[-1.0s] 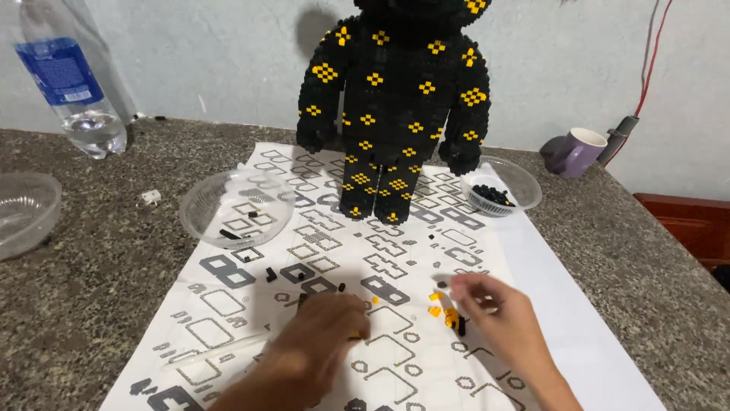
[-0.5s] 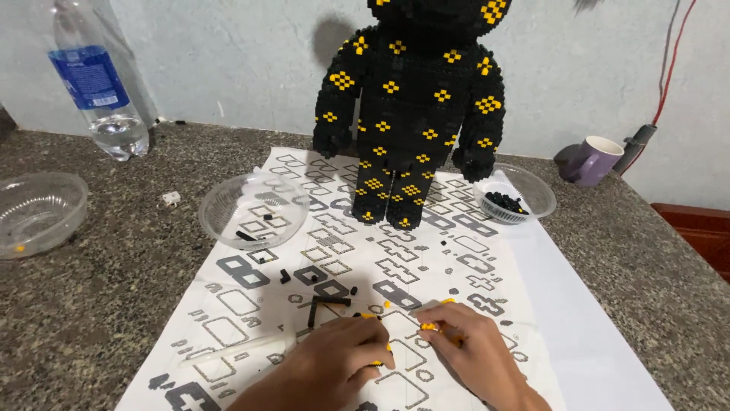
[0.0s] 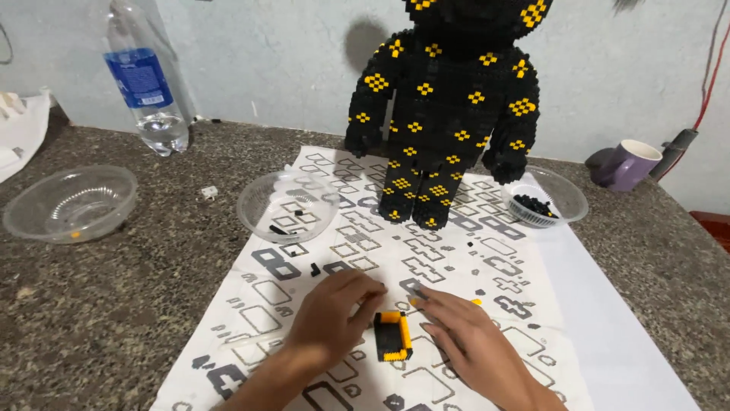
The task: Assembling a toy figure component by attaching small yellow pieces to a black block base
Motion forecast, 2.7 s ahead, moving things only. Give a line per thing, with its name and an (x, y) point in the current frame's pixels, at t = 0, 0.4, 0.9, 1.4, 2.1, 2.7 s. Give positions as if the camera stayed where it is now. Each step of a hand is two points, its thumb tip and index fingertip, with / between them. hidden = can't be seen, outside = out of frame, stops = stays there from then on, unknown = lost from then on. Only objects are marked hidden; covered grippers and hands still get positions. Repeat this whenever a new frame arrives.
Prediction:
black and yellow block assembly: (392, 337) (393, 339) (400, 350) (404, 332) (411, 322) (412, 322)
tiny yellow brick: (415, 301) (425, 324) (415, 335) hidden hidden hidden
left hand: (379, 298)/(382, 293) (395, 321)/(397, 315) (415, 337)/(416, 331) (400, 357)/(399, 350) (415, 348)/(409, 347) (418, 350)/(409, 348)
right hand: (427, 329)/(413, 302) (426, 330)/(420, 318) (423, 340)/(425, 301) (400, 361)/(402, 308) (409, 351)/(417, 296) (411, 353)/(418, 296)

